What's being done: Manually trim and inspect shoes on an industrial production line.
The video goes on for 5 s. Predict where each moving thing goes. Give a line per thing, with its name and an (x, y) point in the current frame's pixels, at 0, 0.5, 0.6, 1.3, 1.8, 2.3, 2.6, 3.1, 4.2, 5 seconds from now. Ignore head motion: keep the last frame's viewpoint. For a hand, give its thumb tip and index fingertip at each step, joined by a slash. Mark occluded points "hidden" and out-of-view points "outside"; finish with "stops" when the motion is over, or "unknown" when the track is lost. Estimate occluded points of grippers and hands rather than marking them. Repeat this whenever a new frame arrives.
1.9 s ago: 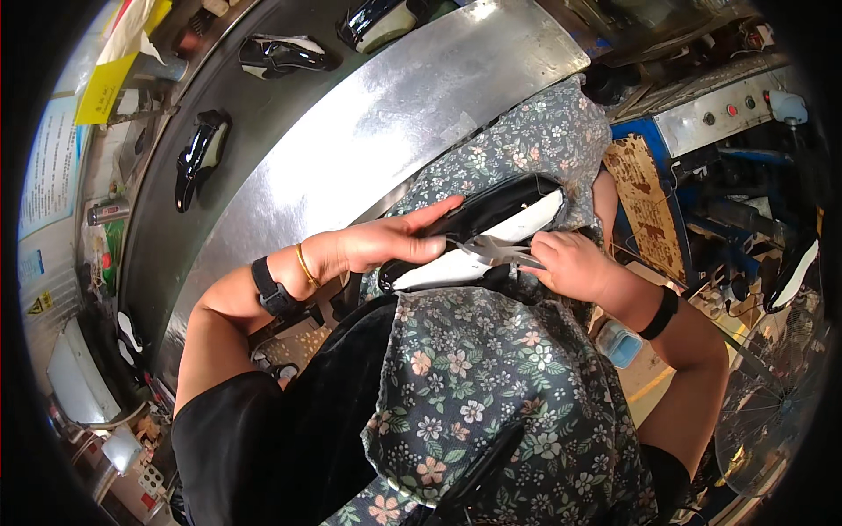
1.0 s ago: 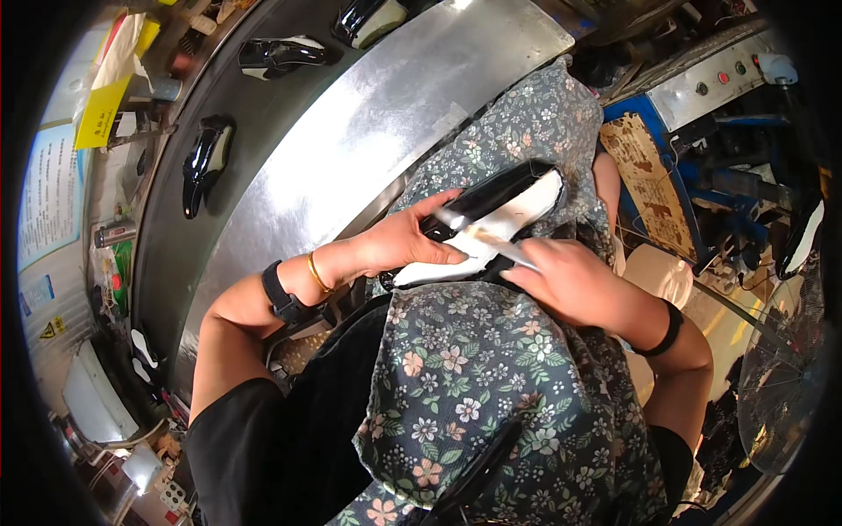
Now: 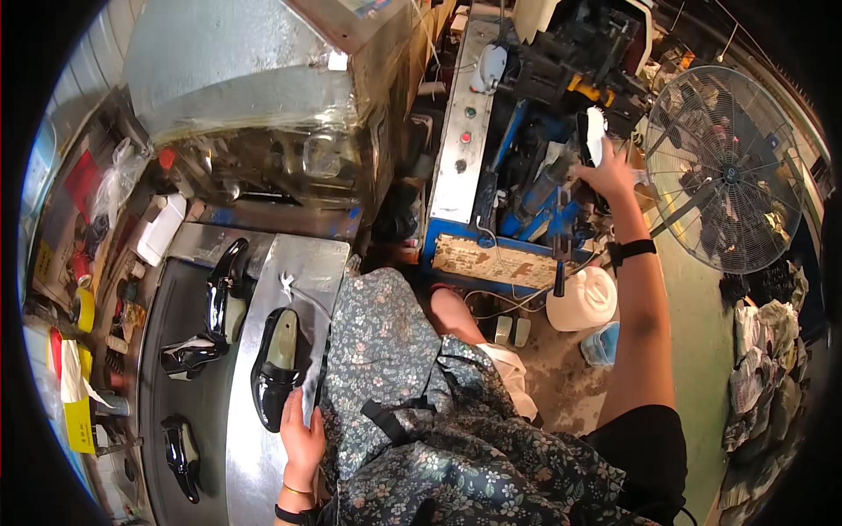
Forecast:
black patent loafer with white insole: (278, 368) (258, 372) (258, 372) (257, 360) (335, 299) (604, 143) (602, 146) (595, 140) (563, 140) (563, 140)
black patent loafer with white insole: (592, 138) (447, 231) (341, 329) (330, 243) (290, 207) stops
black patent loafer with white insole: (228, 292) (228, 292) (228, 292) (228, 292) (228, 292) (228, 292) (228, 292) (228, 292) (367, 350) (390, 372)
left hand: (315, 413)/(298, 389) (362, 356)/(355, 326) (290, 333)/(333, 308) (281, 365)/(239, 343) (333, 362)/(318, 320) (324, 397)/(317, 379) (336, 403)/(330, 384) (306, 337)/(293, 312) (312, 375)/(302, 361) (334, 342)/(330, 323)
right hand: (584, 163)/(606, 136) (451, 315)/(492, 247) (403, 407)/(399, 311) (335, 252)/(344, 235) (388, 321)/(376, 270) (598, 168)/(610, 133) (600, 170)/(599, 133) (585, 168)/(595, 137) (331, 308)/(336, 290) (389, 353)/(388, 358)

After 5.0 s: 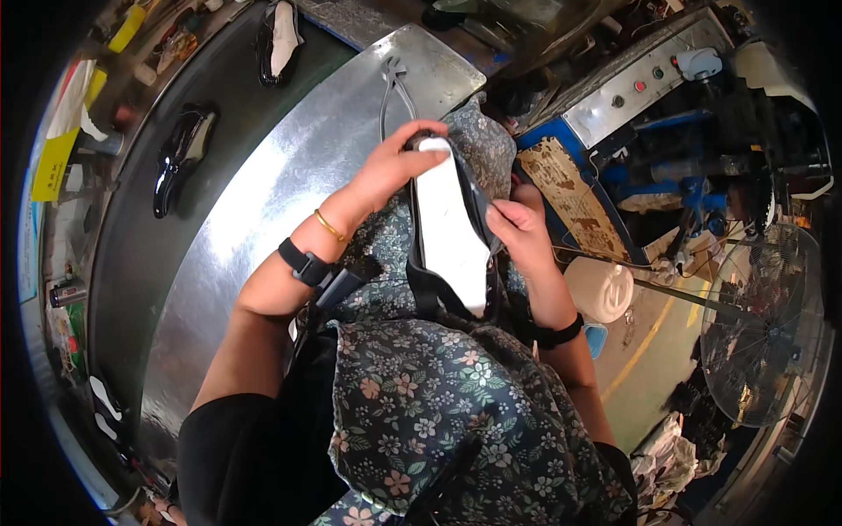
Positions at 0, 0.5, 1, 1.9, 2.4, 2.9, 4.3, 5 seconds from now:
black patent loafer with white insole: (763, 188) (763, 188) (763, 188) (763, 188) (763, 188) (755, 211) (445, 272) (455, 29)
black patent loafer with white insole: (450, 226) (443, 241) (435, 234) (408, 205) (419, 201) (301, 171) (290, 177) (325, 203)
left hand: (445, 159)/(448, 137) (448, 181)/(444, 157) (443, 177)/(445, 153) (383, 164)/(382, 171) (399, 231)/(384, 206) (303, 256)/(300, 208) (420, 232)/(412, 182) (289, 201)/(311, 153)
right hand: (487, 209)/(477, 213) (445, 209)/(463, 226) (459, 230)/(466, 212) (433, 186)/(436, 167) (435, 194)/(446, 167) (727, 192)/(741, 189) (498, 262)/(480, 244) (367, 132)/(384, 113)

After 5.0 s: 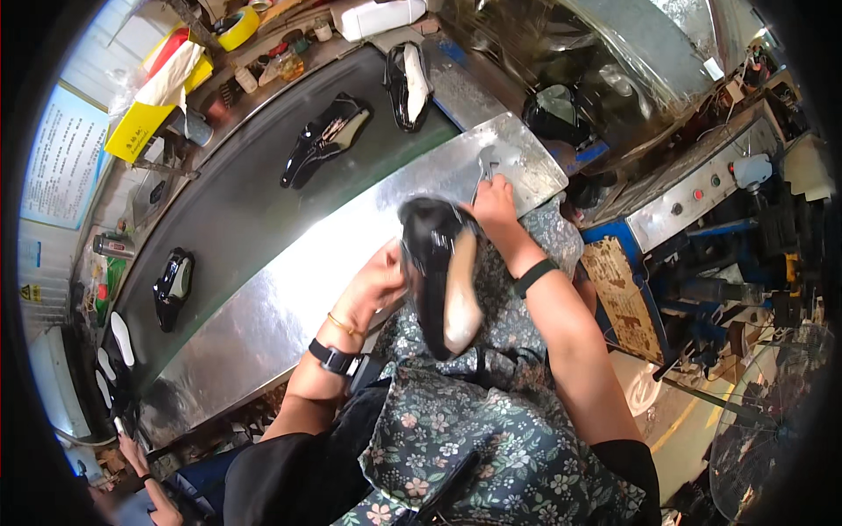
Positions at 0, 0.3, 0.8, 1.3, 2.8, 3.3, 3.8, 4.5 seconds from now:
metal lasting pliers: (485, 178) (547, 212) (552, 329) (548, 312) (544, 309) (609, 306) (586, 274) (563, 250)
black patent loafer with white insole: (442, 276) (487, 324) (518, 308) stops
left hand: (414, 268)/(434, 225) (505, 275)/(510, 291) (529, 234)/(536, 259) (527, 233)/(533, 256) (532, 239)/(534, 243) (537, 272)/(538, 243) (532, 295)/(521, 235) (532, 307)/(526, 255)
right hand: (464, 205)/(482, 190) (547, 202)/(538, 201) (554, 361)/(532, 354) (552, 345)/(532, 341) (536, 335)/(547, 339) (589, 349)/(575, 347) (586, 300)/(581, 316) (581, 261)/(599, 304)

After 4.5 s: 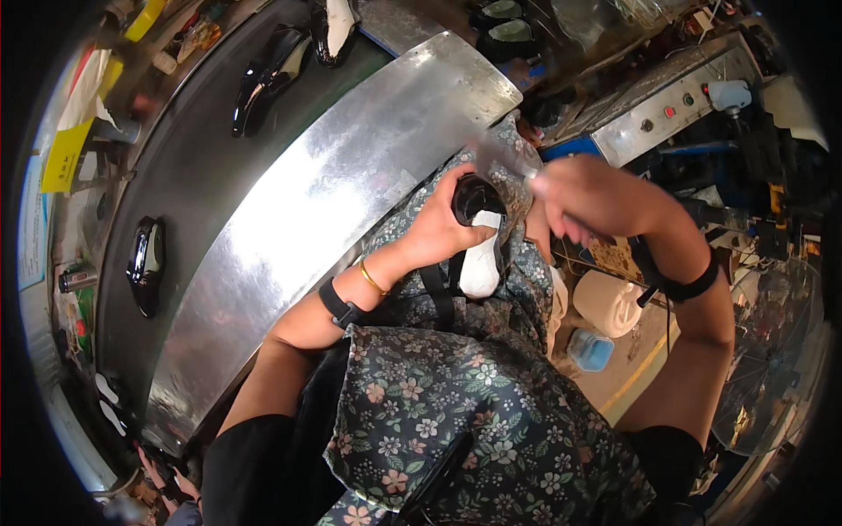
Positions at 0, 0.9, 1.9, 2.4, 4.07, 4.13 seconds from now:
metal lasting pliers: (510, 160) (394, 112) stops
black patent loafer with white insole: (479, 237) (457, 232) (772, 261) (777, 242) stops
black patent loafer with white insole: (334, 26) (334, 26) (334, 26) (334, 26) (449, 239) (452, 242)
left hand: (491, 232)/(477, 176) (452, 186)/(432, 151) (381, 219)/(384, 209) (387, 212)/(391, 202) (450, 167)/(452, 144) (451, 175)/(457, 155)
right hand: (536, 174)/(564, 222) (473, 206)/(485, 169) (753, 233)/(763, 229) (723, 219)/(751, 218) (479, 242)/(478, 210) (489, 238)/(481, 214)

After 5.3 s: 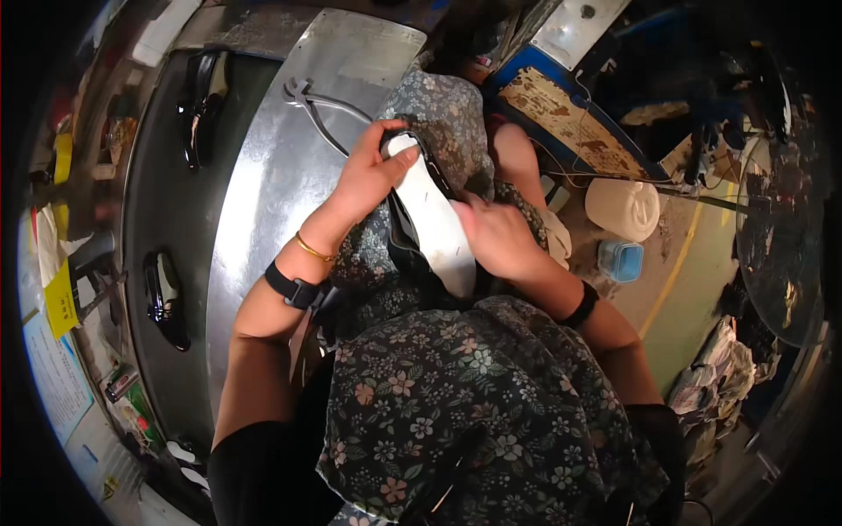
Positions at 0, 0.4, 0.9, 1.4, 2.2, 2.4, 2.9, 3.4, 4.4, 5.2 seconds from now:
black patent loafer with white insole: (430, 217) (431, 205) (407, 184) (411, 266) (430, 210) (441, 210) (437, 211) (421, 229) (437, 216) (431, 216)
left hand: (416, 152)/(412, 130) (384, 159)/(365, 136) (428, 241)/(365, 175) (273, 202)/(301, 162) (397, 145)/(423, 148) (413, 148)/(432, 152) (410, 154)/(430, 159) (389, 175)/(417, 175) (398, 164)/(419, 168) (392, 165)/(416, 166)
right hand: (455, 211)/(460, 214) (446, 182)/(432, 162) (444, 184)/(441, 145) (541, 201)/(495, 177) (444, 181)/(448, 162) (459, 163)/(467, 165) (451, 166)/(470, 173) (453, 185)/(426, 187) (454, 163)/(449, 167) (419, 155)/(434, 157)

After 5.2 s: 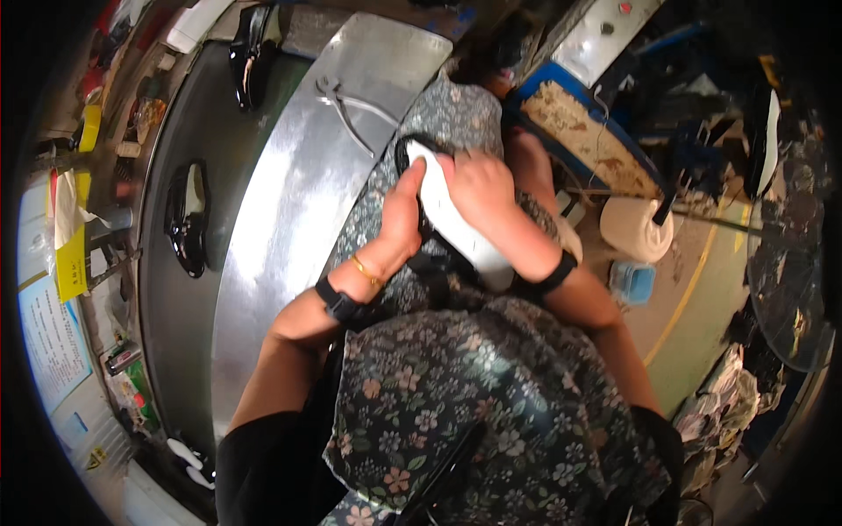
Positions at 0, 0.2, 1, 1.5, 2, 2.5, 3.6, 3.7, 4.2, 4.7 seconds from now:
metal lasting pliers: (346, 110) (346, 110) (346, 110) (346, 110) (346, 103) (489, 195) (484, 191) (485, 196) (497, 192) (473, 150)
black patent loafer with white insole: (451, 213) (449, 203) (453, 219) (448, 222) (432, 222) (455, 206) (463, 205) (462, 206) (464, 202) (463, 199)
left hand: (418, 163)/(440, 166) (402, 153)/(432, 153) (428, 123)/(457, 141) (420, 140)/(448, 152) (393, 149)/(425, 154) (429, 125)/(446, 136) (439, 127)/(450, 136) (439, 128)/(450, 136) (451, 142)/(445, 127) (462, 188)/(442, 127)
right hand: (444, 155)/(458, 159) (490, 138)/(474, 151) (450, 201)/(446, 171) (450, 210)/(443, 174) (362, 131)/(370, 114) (515, 226)/(503, 235) (494, 222)/(503, 224) (495, 228)/(508, 230) (512, 219)/(513, 225) (479, 189)/(497, 201)

